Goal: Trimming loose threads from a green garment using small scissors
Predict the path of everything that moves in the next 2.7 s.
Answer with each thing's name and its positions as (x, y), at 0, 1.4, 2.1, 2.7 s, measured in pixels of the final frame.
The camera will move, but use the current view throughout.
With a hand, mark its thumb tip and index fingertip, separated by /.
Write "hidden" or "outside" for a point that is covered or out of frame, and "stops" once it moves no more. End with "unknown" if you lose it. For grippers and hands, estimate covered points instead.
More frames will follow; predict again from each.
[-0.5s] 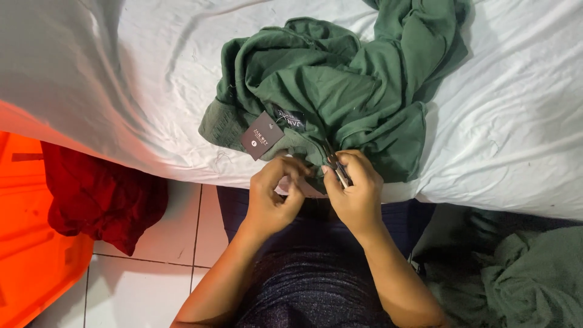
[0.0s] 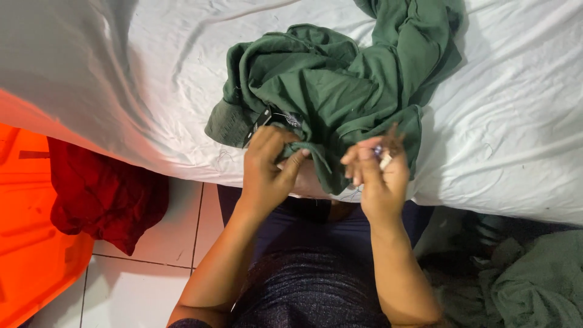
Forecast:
small thread scissors: (387, 150) (401, 151) (405, 168) (431, 166)
left hand: (307, 146)/(300, 145) (281, 122)/(276, 117) (318, 161)/(323, 133) (289, 141)/(277, 143)
right hand: (364, 149)/(359, 147) (381, 147)/(381, 148) (379, 158)/(402, 144) (406, 153)/(427, 154)

